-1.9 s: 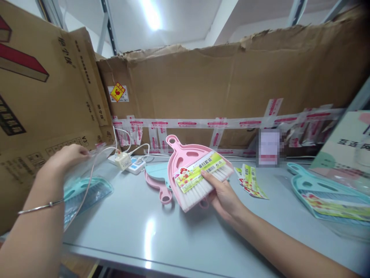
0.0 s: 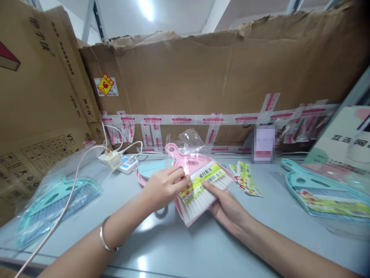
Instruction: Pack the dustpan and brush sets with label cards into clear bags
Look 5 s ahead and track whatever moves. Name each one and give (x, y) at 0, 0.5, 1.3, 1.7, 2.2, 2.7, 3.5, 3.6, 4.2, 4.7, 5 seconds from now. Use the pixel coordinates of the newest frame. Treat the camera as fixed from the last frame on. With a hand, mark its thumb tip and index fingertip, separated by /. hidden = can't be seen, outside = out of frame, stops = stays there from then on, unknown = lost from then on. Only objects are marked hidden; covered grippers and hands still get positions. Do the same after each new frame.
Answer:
pink dustpan and brush set with label card: (198, 182) (196, 173) (188, 167) (185, 168) (185, 164) (186, 165) (192, 162) (192, 161) (187, 149) (192, 157) (192, 161)
clear plastic bag: (188, 152) (184, 152) (184, 153) (185, 158) (185, 158) (185, 161) (191, 162) (191, 161) (187, 157) (191, 159) (191, 163)
left hand: (182, 180)/(188, 182) (170, 160)/(179, 163) (178, 176)/(177, 167) (174, 173)/(175, 170) (170, 170)/(172, 167) (172, 169)/(175, 168) (176, 172)/(176, 168) (178, 175)/(177, 167) (170, 163)/(166, 167) (181, 187)/(171, 149) (172, 177)/(182, 169)

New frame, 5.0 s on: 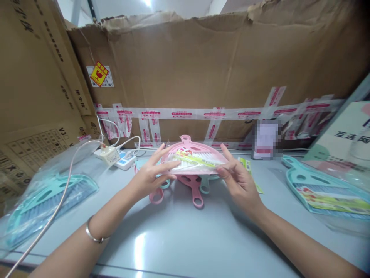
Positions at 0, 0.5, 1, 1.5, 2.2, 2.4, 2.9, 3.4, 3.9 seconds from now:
pink dustpan and brush set with label card: (192, 158) (192, 167) (189, 173) (185, 172) (188, 175) (187, 174) (197, 154) (194, 154) (198, 161)
clear plastic bag: (192, 159) (192, 169) (189, 174) (185, 174) (188, 178) (187, 176) (197, 155) (194, 156) (198, 164)
left hand: (171, 174)/(182, 165) (181, 191)/(189, 175) (175, 194)/(170, 189) (162, 184)/(160, 189) (155, 194)/(160, 162) (170, 205)/(177, 177) (171, 174)/(178, 169) (168, 166)/(154, 145) (177, 175)/(175, 162)
right hand: (218, 169)/(219, 175) (211, 169)/(213, 175) (212, 178)/(201, 173) (213, 180)/(205, 176) (218, 175)/(210, 172) (218, 176)/(212, 179) (228, 172)/(221, 171) (224, 172)/(239, 157) (206, 176)/(213, 152)

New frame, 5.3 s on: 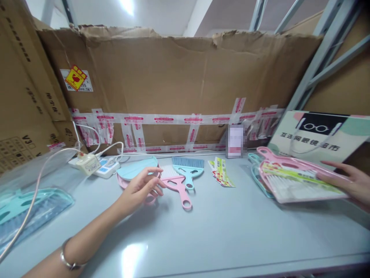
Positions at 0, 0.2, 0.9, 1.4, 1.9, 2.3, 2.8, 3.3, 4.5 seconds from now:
pink dustpan and brush set with label card: (298, 178) (286, 174) (283, 173) stops
clear plastic bag: (299, 181) (288, 177) (285, 176) stops
teal dustpan: (135, 168) (135, 168) (137, 166) (126, 153) (151, 194) (176, 160) (168, 174) (162, 191) (167, 214)
teal brush with blue bristles: (188, 168) (188, 168) (188, 168) (188, 168) (188, 168) (188, 168) (192, 187) hidden (222, 192)
left hand: (159, 177)/(163, 173) (157, 175)/(160, 174) (144, 184)/(160, 181) (109, 155)/(104, 152) (133, 118)/(119, 124) (160, 144)/(163, 143) (154, 162)/(153, 155) (143, 175)/(144, 161) (157, 188)/(162, 172)
right hand: (313, 172)/(322, 165) (298, 172)/(310, 166) (254, 147)/(257, 140) (208, 143)/(208, 138) (183, 161)/(172, 166) (191, 161)/(192, 154) (190, 177)/(186, 176) (191, 178)/(190, 168) (269, 182)/(243, 166)

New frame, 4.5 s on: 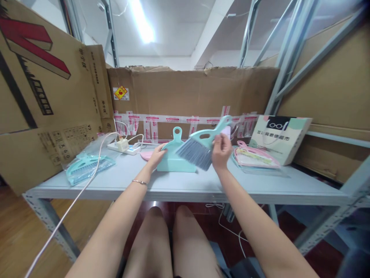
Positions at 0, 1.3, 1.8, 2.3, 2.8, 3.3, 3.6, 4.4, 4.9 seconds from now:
teal dustpan: (173, 157) (175, 153) (178, 153) (178, 154) (170, 146) (177, 149) (179, 150) (180, 152) (181, 156)
teal brush with blue bristles: (201, 147) (175, 155) (178, 155) (178, 155) (170, 146) (176, 149) (179, 150) (180, 151) (181, 156)
yellow-green label card: (212, 154) (212, 154) (212, 154) (197, 153) (175, 152) (177, 157) (181, 158) (185, 157) (183, 162)
left hand: (168, 151)/(171, 144) (173, 147)/(171, 148) (174, 148)/(171, 148) (173, 148)/(172, 147) (164, 142)/(162, 142) (169, 145)/(166, 145) (172, 147)/(170, 146) (178, 158)/(174, 148) (176, 161)/(174, 153)
right hand: (217, 136)/(212, 135) (180, 143)/(181, 147) (215, 148)/(217, 146) unknown

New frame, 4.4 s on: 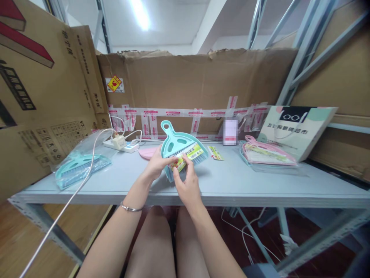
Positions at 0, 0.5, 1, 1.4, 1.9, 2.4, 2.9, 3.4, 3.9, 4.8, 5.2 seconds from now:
teal dustpan: (182, 150) (183, 156) (187, 155) (188, 156) (183, 162) (194, 161) (218, 182) (191, 202) (194, 186) (187, 176) (184, 161)
teal brush with blue bristles: (182, 150) (183, 156) (187, 156) (188, 157) (183, 163) (194, 161) (218, 183) (191, 202) (194, 187) (187, 177) (184, 162)
yellow-green label card: (188, 157) (185, 163) (188, 163) (190, 166) (181, 167) (193, 166) (219, 188) (193, 203) (196, 189) (188, 183) (185, 167)
clear plastic bag: hidden hidden (86, 145) (86, 145) (86, 145) (115, 119) (161, 161) (171, 157) (176, 156) (186, 159) (183, 155)
left hand: (179, 158)/(174, 146) (177, 161)/(175, 152) (176, 168)/(174, 158) (178, 164)/(173, 164) (155, 150)/(151, 144) (106, 131)/(109, 131) (155, 167)/(157, 170) (156, 167)/(161, 157) (161, 183)/(175, 167) (167, 168)/(172, 165) (169, 173)/(170, 164)
right hand: (177, 170)/(183, 155) (189, 161)/(189, 155) (189, 165)/(193, 157) (189, 166)/(194, 159) (185, 165)/(191, 160) (196, 166)/(202, 161) (219, 189)/(228, 181) (198, 197)/(198, 192) (197, 192)/(203, 183) (191, 185)/(197, 175) (187, 168)/(191, 163)

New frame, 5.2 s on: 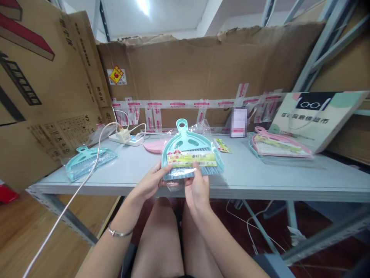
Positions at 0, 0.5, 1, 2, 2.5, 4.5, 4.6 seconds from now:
teal dustpan: (190, 153) (178, 153) (183, 157) (185, 159) (183, 142) (279, 137) (279, 138)
teal brush with blue bristles: (190, 154) (178, 153) (183, 157) (185, 159) (183, 144) (279, 137) (279, 138)
yellow-green label card: (191, 159) (180, 154) (184, 158) (186, 160) (185, 150) (279, 144) (279, 144)
clear plastic bag: (190, 147) (178, 153) (183, 159) (185, 160) (184, 144) (280, 140) (281, 141)
left hand: (174, 165)/(175, 156) (167, 162)/(168, 160) (164, 161)/(166, 162) (172, 166)/(171, 172) (169, 158)/(154, 143) (157, 153)/(157, 149) (154, 153)/(156, 150)
right hand: (194, 160)/(197, 155) (208, 165)/(205, 160) (209, 169)/(200, 167) (205, 161)/(209, 157) (203, 148)/(210, 139) (297, 144)/(324, 140) (299, 144)/(325, 140)

